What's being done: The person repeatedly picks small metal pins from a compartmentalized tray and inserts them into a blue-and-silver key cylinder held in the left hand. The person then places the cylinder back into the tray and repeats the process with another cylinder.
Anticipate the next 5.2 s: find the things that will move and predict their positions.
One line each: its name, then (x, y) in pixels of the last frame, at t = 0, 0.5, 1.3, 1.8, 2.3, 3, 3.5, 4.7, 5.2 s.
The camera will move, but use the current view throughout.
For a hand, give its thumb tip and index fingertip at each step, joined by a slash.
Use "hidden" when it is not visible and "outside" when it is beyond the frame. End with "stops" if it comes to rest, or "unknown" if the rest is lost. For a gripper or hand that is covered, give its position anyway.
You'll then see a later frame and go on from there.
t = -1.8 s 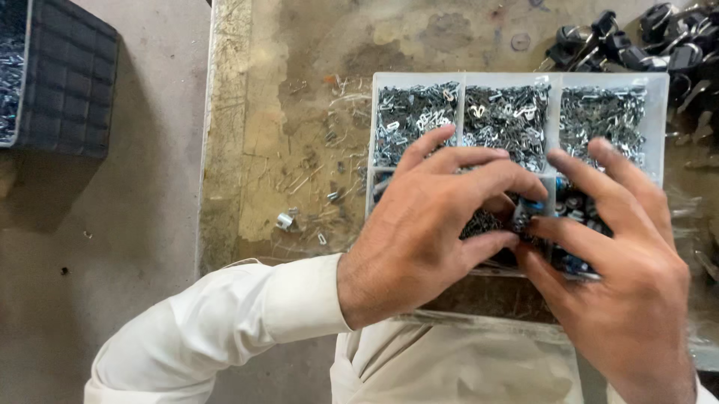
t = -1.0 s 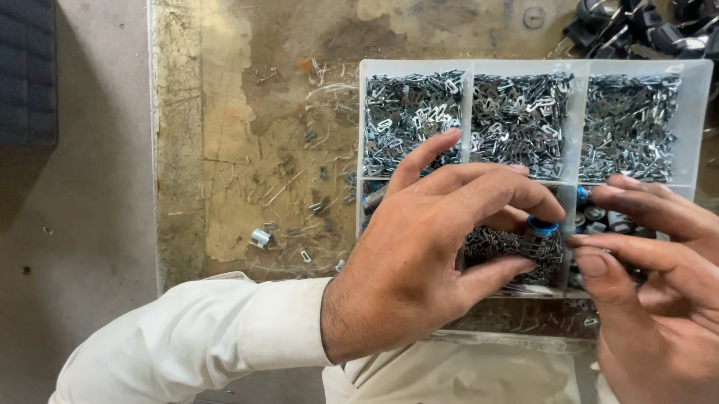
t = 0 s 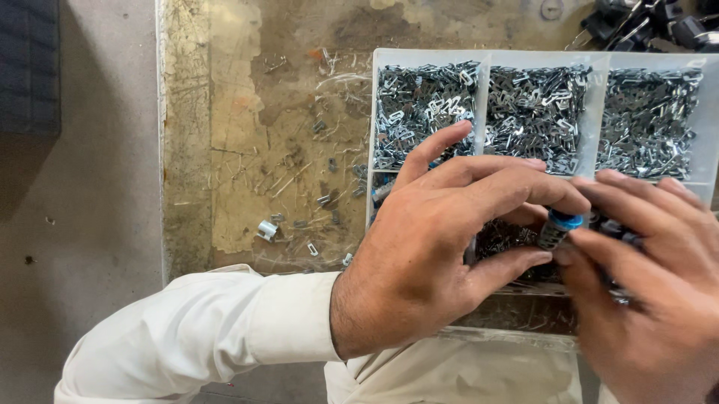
blue-capped silver lock cylinder: (558, 229) (543, 226) (550, 237) (550, 232) (548, 238) (544, 227) (548, 230) (546, 229) (544, 238)
left hand: (545, 268)/(578, 205) (535, 264)/(562, 202) (533, 274)/(566, 217) (535, 268)/(566, 196) (538, 282)/(562, 214) (535, 263)/(562, 194) (536, 271)/(564, 204) (536, 270)/(564, 200) (530, 277)/(565, 215)
right hand: (566, 249)/(575, 238) (568, 249)/(576, 226) (562, 258)/(580, 246) (574, 256)/(586, 249) (571, 255)/(582, 253) (545, 249)/(564, 229) (572, 244)/(585, 232) (577, 247)/(584, 241) (556, 250)/(572, 240)

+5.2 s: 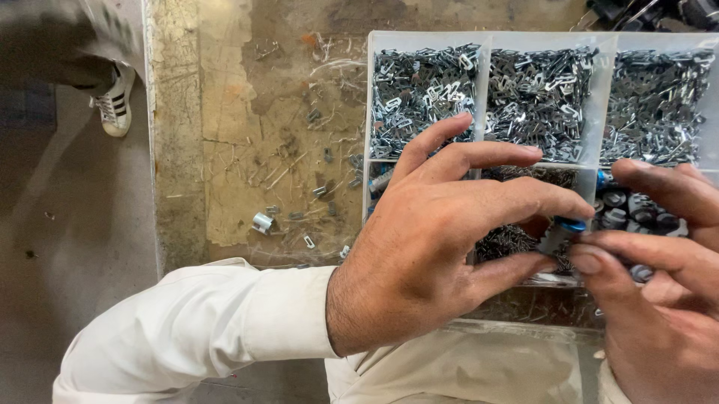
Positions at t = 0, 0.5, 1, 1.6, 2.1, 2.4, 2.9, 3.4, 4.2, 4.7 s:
blue-capped silver lock cylinder: (559, 235) (555, 221) (557, 228) (537, 270) outside (491, 386) outside (504, 380) (499, 367) (507, 370)
bunch of black-headed keys: hidden hidden hidden hidden hidden outside (654, 271) (646, 278) stops
left hand: (542, 274)/(583, 211) (541, 258)/(578, 192) (541, 270)/(573, 198) (526, 301)/(546, 245) outside/(497, 384) outside/(489, 359) outside/(522, 386) outside/(506, 353) (505, 402)/(495, 341) outside/(503, 340)
right hand: (569, 246)/(586, 236) (570, 247)/(582, 231) (568, 250)/(583, 245) (685, 306)/(699, 270) outside outside (668, 286)/(701, 269) (601, 342)/(620, 325) (570, 345)/(579, 327) (531, 376)/(539, 360)

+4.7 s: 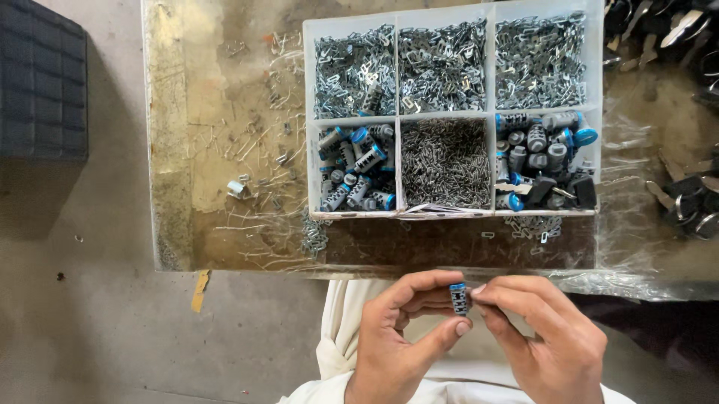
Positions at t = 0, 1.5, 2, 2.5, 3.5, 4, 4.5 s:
blue-capped silver lock cylinder: (458, 300) (407, 293) (432, 297) (404, 290) (396, 290) (410, 291) (413, 289)
left hand: (466, 327)/(454, 276) (416, 317)/(402, 269) (437, 322)/(431, 274) (406, 315)/(402, 268) (403, 314)/(392, 267) (414, 316)/(406, 267) (420, 313)/(407, 267)
right hand: (484, 307)/(487, 289) (437, 300)/(435, 283) (453, 301)/(457, 287) (433, 297)/(421, 274) (416, 297)/(416, 280) (443, 268)/(435, 250) (460, 277)/(464, 265)

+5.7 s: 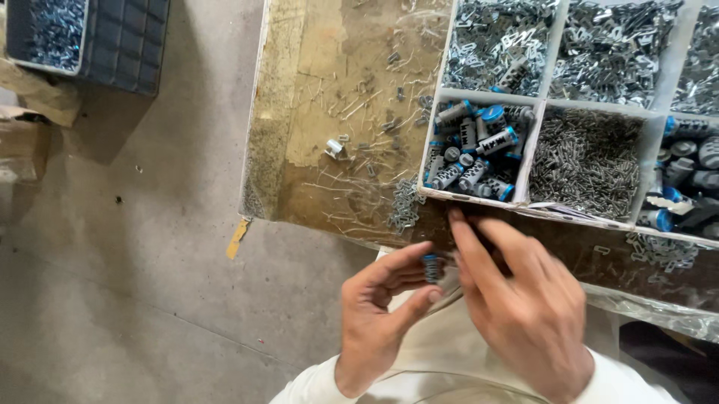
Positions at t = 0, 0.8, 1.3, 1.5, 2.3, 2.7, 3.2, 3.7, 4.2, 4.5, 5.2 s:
blue-capped silver lock cylinder: (431, 268) (424, 264) (463, 282) (477, 285) (485, 286) (479, 289) (499, 300) (495, 298) (507, 303) (523, 309) (529, 314)
left hand: (441, 294)/(431, 245) (431, 289)/(420, 244) (469, 309)/(461, 257) (483, 313)/(475, 260) (488, 315)/(483, 263) (488, 316)/(476, 264) (502, 331)/(497, 275) (502, 326)/(493, 272) (512, 333)/(504, 279) (526, 341)/(522, 284) (530, 340)/(532, 283)
right hand: (473, 264)/(461, 224) (455, 263)/(443, 228) (484, 285)/(497, 269) (498, 298)/(507, 277) (526, 258)/(534, 231) (517, 306)/(527, 289) (530, 319)/(542, 303) (607, 270)/(619, 256) (600, 293)/(618, 275) (556, 323)/(566, 308) (540, 327)/(548, 309)

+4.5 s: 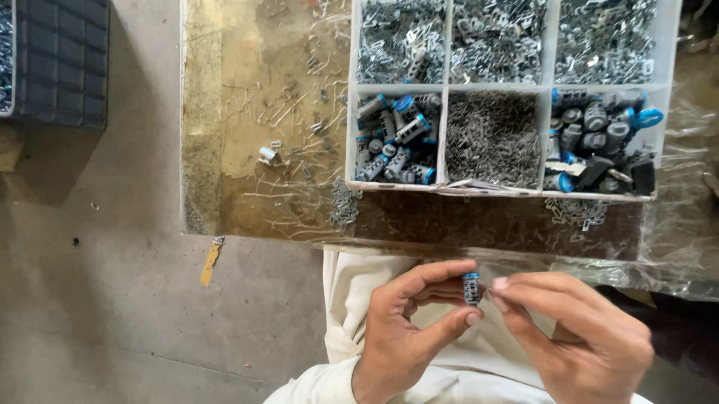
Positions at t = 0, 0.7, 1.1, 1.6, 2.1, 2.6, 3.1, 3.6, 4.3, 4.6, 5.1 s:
blue-capped silver lock cylinder: (472, 288) (477, 292) (478, 294) (476, 293) (478, 292) (484, 293) (471, 309) (471, 296) hidden hidden hidden
bunch of black-headed keys: (599, 173) (599, 173) (599, 173) (599, 173) (599, 173) (599, 173) (599, 173) (542, 295) hidden hidden hidden
left hand: (476, 319)/(470, 265) (480, 317)/(477, 263) (484, 318)/(474, 266) (478, 316)/(474, 266) (482, 319)/(474, 265) (476, 308)/(485, 270) (473, 324)/(466, 292) (470, 312)/(468, 287) (318, 227)/(300, 195) (255, 128)/(245, 107) (249, 126)/(249, 109)
right hand: (506, 298)/(511, 282) (491, 304)/(494, 285) (495, 306)/(497, 284) (491, 313)/(493, 291) (494, 302)/(501, 287) (496, 299)/(502, 270) (614, 206)/(638, 176) (540, 287)/(531, 269) (624, 186)/(598, 149) (585, 78)/(568, 9) (526, 61)/outside

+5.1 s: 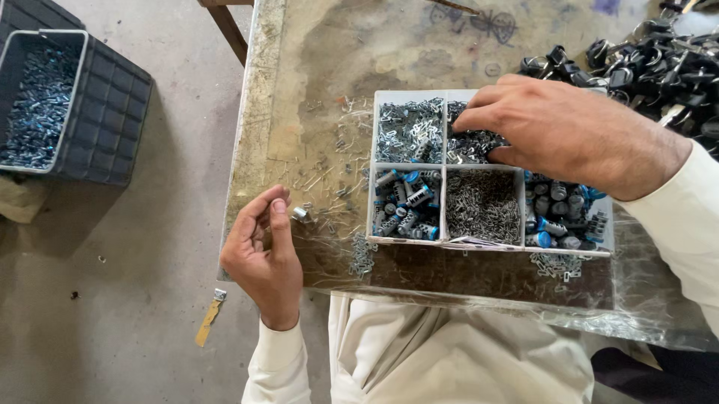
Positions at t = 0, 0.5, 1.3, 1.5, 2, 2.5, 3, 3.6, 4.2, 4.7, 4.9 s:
blue-capped silver lock cylinder: (419, 196) (419, 196) (419, 196) (419, 196) (419, 196) (419, 196) (419, 196) (419, 196) (419, 196) (434, 270) (441, 305)
pinch of small metal wafers: hidden hidden (484, 132) (469, 212) (448, 273) (441, 264) (448, 269) (456, 270) stops
left hand: (276, 203)/(277, 190) (279, 203)/(279, 191) (279, 203)/(280, 192) (279, 203)/(279, 191) (278, 208)/(278, 196) (450, 327)/(417, 284) (477, 333)/(433, 280) (488, 343)/(451, 294) (492, 341)/(465, 292) (425, 325)/(422, 282) (443, 321)/(457, 280)
right hand: (492, 163)/(455, 119) (481, 145)/(464, 126) (494, 141)/(484, 123) (490, 217)/(470, 206) (481, 306)/(452, 272) (478, 299)/(460, 265) (467, 289)/(473, 264) (492, 297)/(498, 274) (503, 298)/(506, 284) (427, 230)/(422, 209) (452, 325)/(454, 293)

